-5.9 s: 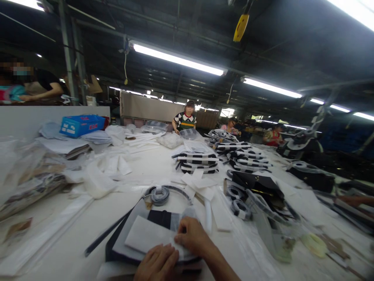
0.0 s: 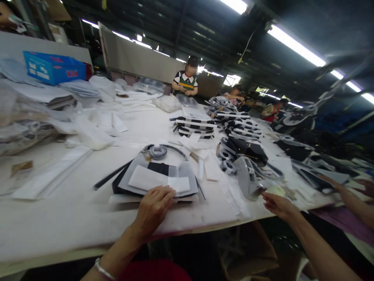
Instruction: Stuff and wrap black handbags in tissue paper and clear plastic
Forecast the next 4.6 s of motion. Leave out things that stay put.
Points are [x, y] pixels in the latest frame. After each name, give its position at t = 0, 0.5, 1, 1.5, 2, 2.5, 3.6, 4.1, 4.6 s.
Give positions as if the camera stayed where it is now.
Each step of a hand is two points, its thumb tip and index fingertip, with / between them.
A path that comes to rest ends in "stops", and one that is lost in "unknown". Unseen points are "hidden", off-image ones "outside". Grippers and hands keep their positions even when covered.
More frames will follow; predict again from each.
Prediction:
left hand: [171, 196]/[177, 192] [171, 198]/[176, 194] [171, 199]/[176, 194] [170, 198]/[175, 193] [171, 198]/[176, 194] [154, 182]/[158, 173] [132, 170]/[134, 163] [135, 168]/[137, 160] [130, 166]/[132, 160]
right hand: [261, 193]/[266, 194] [232, 182]/[236, 185] [176, 184]/[177, 183] [171, 184]/[171, 173] [171, 181]/[167, 178] [171, 190]/[169, 187] [142, 196]/[142, 178] stops

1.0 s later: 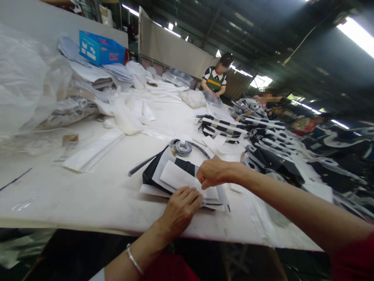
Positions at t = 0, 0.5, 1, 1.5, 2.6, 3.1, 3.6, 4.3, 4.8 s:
black handbag wrapped in tissue and white padding: [178, 176] [178, 176] [178, 176] [186, 179] [182, 176] stops
left hand: [199, 203]/[205, 199] [198, 202]/[203, 197] [199, 201]/[204, 198] [187, 182]/[191, 173] [162, 162]/[162, 155] [163, 161]/[165, 152] [161, 158]/[162, 152] [155, 185]/[166, 182] [157, 191]/[167, 182]
right hand: [205, 188]/[206, 187] [195, 185]/[196, 173] [201, 184]/[195, 179] [200, 194]/[196, 189] [170, 192]/[171, 173] [170, 191]/[171, 173] [168, 191]/[170, 173] [168, 191]/[167, 176] [165, 192]/[168, 176]

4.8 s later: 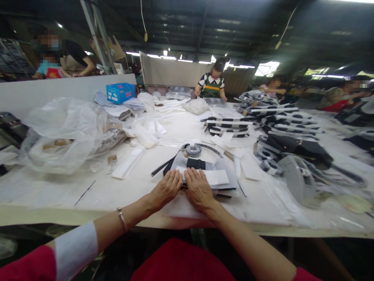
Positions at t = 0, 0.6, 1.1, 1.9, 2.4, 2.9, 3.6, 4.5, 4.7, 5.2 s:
black handbag wrapped in tissue and white padding: [198, 172] [202, 169] [202, 170] [198, 174] [198, 174] [198, 173] [195, 161] [196, 163] [198, 174] [208, 174]
long translucent tissue strip: hidden hidden [279, 197] [279, 197] [281, 195] [290, 193] [208, 206] [199, 195] [198, 207] [201, 206]
left hand: [177, 184]/[183, 176] [179, 180]/[189, 173] [184, 182]/[193, 174] [177, 187]/[190, 178] [180, 188]/[191, 179] [182, 187]/[189, 176] [174, 179]/[173, 169] [171, 179]/[174, 170] [177, 184]/[185, 177] [190, 187]/[197, 181]
right hand: [184, 186]/[184, 172] [190, 183]/[189, 171] [192, 180]/[191, 176] [285, 183]/[282, 184] [280, 191]/[281, 194] [284, 184]/[287, 191] [218, 194]/[219, 195] [200, 182]/[197, 178] [215, 204]/[210, 203] [214, 157]/[211, 153]

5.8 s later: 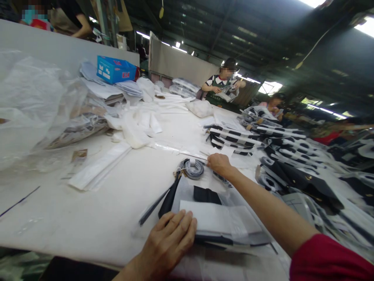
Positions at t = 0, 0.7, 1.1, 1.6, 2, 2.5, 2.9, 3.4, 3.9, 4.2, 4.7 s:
black handbag wrapped in tissue and white padding: [212, 212] [214, 216] [212, 216] [213, 216] [218, 218] [214, 220] [214, 222] [213, 224] [215, 220] stops
long translucent tissue strip: [206, 163] [200, 184] [208, 201] [203, 237] [200, 263] outside [202, 272] [200, 253] [198, 218] [198, 219] [198, 212]
left hand: [187, 238]/[198, 225] [191, 242]/[201, 226] [190, 241]/[200, 227] [191, 241]/[201, 229] [191, 240]/[202, 230] [188, 241]/[201, 233] [186, 246]/[197, 237] [190, 260]/[200, 243] [195, 233]/[193, 238] [192, 225]/[189, 237] [196, 226]/[192, 230]
right hand: [208, 165]/[209, 166] [203, 175]/[205, 177] [211, 193]/[212, 195] [206, 255]/[199, 254] outside outside [208, 265]/[197, 260] [204, 258]/[199, 260] [200, 222]/[202, 229] [197, 217]/[200, 223] [197, 217]/[200, 218]

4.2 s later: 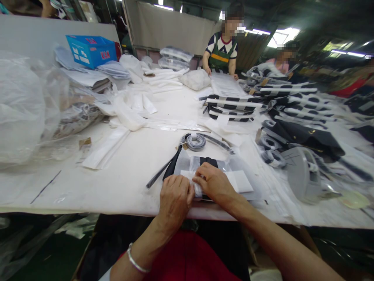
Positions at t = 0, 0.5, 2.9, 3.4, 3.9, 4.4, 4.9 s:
left hand: [190, 182]/[189, 191] [193, 183]/[190, 186] [197, 199]/[203, 190] [195, 200]/[201, 190] stops
right hand: [195, 177]/[197, 180] [195, 177]/[198, 178] [338, 197]/[338, 201] [211, 200]/[217, 195] [197, 186]/[198, 180] [190, 179]/[193, 172] [212, 147]/[212, 142]

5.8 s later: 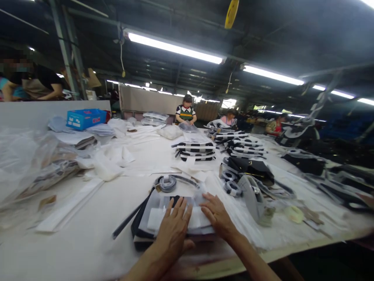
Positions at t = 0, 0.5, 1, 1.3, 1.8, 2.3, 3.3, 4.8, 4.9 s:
left hand: [191, 239]/[192, 205] [197, 246]/[197, 210] [215, 241]/[207, 208] [211, 238]/[206, 212] [209, 234]/[207, 204] [164, 201]/[164, 188] [141, 205]/[146, 202] [151, 201]/[150, 189] [153, 213]/[154, 196]
right hand: [204, 207]/[200, 205] [205, 205]/[204, 207] [204, 195]/[203, 192] [205, 195]/[202, 193] [204, 194]/[202, 192] [195, 202]/[198, 194] [216, 221]/[214, 205] [207, 207]/[204, 198] [204, 206]/[203, 194]

